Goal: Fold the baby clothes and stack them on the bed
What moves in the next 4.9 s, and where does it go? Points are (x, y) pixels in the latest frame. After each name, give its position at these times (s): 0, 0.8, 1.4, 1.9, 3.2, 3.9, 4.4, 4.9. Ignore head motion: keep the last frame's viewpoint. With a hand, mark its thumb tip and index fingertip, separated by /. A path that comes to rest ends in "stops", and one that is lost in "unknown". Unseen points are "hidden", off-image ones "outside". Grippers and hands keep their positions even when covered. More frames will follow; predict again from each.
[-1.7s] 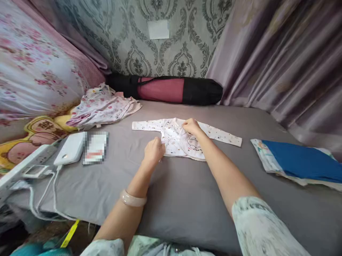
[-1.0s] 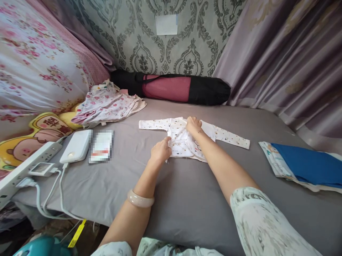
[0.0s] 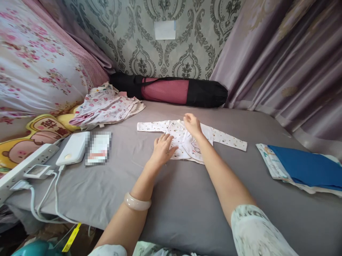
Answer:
white patterned baby shirt: (184, 141) (187, 141) (190, 143) (191, 143) (191, 142) (189, 141) stops
left hand: (176, 148)/(175, 139) (177, 154)/(182, 149) (184, 138)/(188, 134) (191, 137)/(192, 137) (216, 162)/(213, 164) (198, 152)/(190, 141) (201, 153)/(189, 141) (179, 139)/(176, 138)
right hand: (185, 117)/(183, 115) (187, 148)/(184, 146) (197, 142)/(193, 146) (212, 153)/(213, 157) (219, 141)/(214, 140) (194, 138)/(197, 132) (193, 128)/(197, 124) (196, 142)/(196, 134)

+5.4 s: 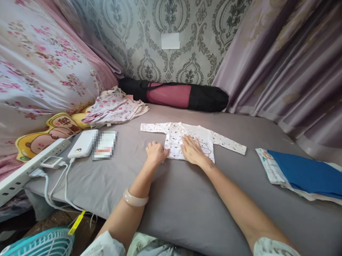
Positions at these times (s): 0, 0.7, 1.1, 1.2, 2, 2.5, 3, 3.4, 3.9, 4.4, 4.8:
left hand: (169, 150)/(164, 151) (166, 152)/(164, 155) (170, 159)/(163, 157) (166, 159)/(162, 157) (186, 139)/(184, 134) (186, 147)/(179, 138) (193, 151)/(190, 143) (193, 153)/(189, 144) (201, 139)/(199, 141) (214, 141)/(212, 134) (216, 145)/(213, 133)
right hand: (182, 145)/(182, 137) (175, 131)/(179, 125) (182, 127)/(181, 123) (184, 130)/(183, 127) (193, 146)/(195, 139) (191, 147)/(193, 141) (194, 147)/(198, 141) (223, 137)/(220, 135) (237, 146)/(241, 146) (243, 139)/(242, 139) (242, 133)/(242, 133)

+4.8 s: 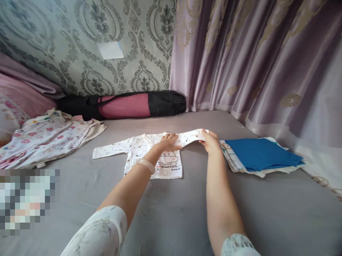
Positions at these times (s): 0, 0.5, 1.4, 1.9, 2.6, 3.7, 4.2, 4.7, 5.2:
left hand: (182, 148)/(178, 136) (180, 146)/(176, 134) (153, 141)/(154, 137) (149, 141)/(152, 137) (149, 145)/(152, 141) (138, 143)/(137, 139) (132, 142)/(132, 140) (128, 142)/(129, 139) (102, 147)/(98, 146)
right hand: (201, 130)/(200, 130) (184, 127)/(182, 128) (157, 145)/(153, 145) (169, 143)/(167, 138) (169, 145)/(171, 136) (156, 141)/(161, 135) (147, 144)/(151, 136) (141, 146)/(145, 139) (139, 148)/(146, 139)

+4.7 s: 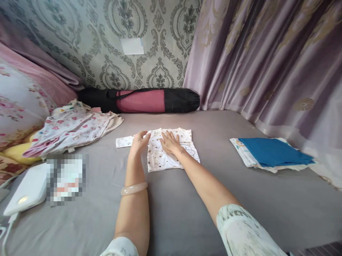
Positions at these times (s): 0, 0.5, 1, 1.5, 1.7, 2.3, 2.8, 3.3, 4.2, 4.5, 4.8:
left hand: (151, 134)/(150, 132) (126, 137)/(121, 137) (124, 142)/(121, 142) (118, 131)/(121, 135) (120, 130)/(121, 132) (125, 122)/(127, 123) (147, 117)/(151, 121) (149, 126)/(149, 124) (157, 136)/(157, 129) (166, 136)/(165, 132) (166, 137)/(164, 133)
right hand: (161, 139)/(163, 133) (159, 141)/(163, 133) (158, 139)/(162, 133) (154, 138)/(158, 131) (154, 137)/(157, 131) (148, 138)/(149, 132) (169, 129)/(164, 131) (170, 132)/(170, 131) (181, 135)/(179, 129) (168, 138)/(167, 132) (168, 139)/(167, 133)

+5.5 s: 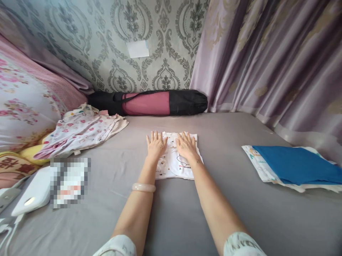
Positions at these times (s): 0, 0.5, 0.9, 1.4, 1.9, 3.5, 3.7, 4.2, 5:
white patterned baby shirt: (175, 155) (175, 155) (175, 155) (175, 155) (175, 155) (175, 157) (175, 159) (175, 159) (176, 183)
left hand: (166, 139)/(161, 134) (165, 141)/(157, 136) (173, 143)/(170, 137) (172, 142)/(172, 136) (171, 142)/(170, 135) (156, 167)/(149, 157) (156, 175)/(156, 161) (149, 173)/(160, 165) (139, 208)/(159, 201)
right hand: (177, 140)/(178, 134) (182, 139)/(186, 135) (176, 143)/(175, 137) (175, 142)/(173, 135) (178, 141)/(176, 135) (198, 166)/(199, 156) (200, 179)/(193, 168) (203, 173)/(192, 170) (221, 205)/(201, 202)

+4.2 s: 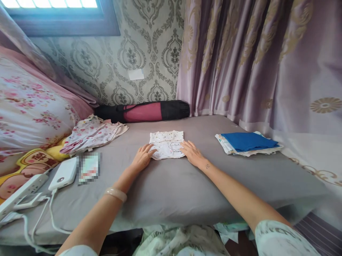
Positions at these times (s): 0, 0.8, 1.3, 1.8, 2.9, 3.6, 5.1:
white patterned baby shirt: (167, 145) (169, 156) (169, 149) stops
left hand: (149, 157)/(157, 152) (144, 173)/(157, 169) (149, 149)/(152, 147) (151, 144)/(153, 143) (156, 140)/(154, 138) (165, 149)/(165, 143) (162, 146)/(161, 142)
right hand: (187, 152)/(180, 152) (198, 166)/(186, 168) (189, 145)/(184, 143) (185, 140)/(182, 139) (183, 137)/(182, 136) (167, 149)/(165, 142) (173, 144)/(173, 140)

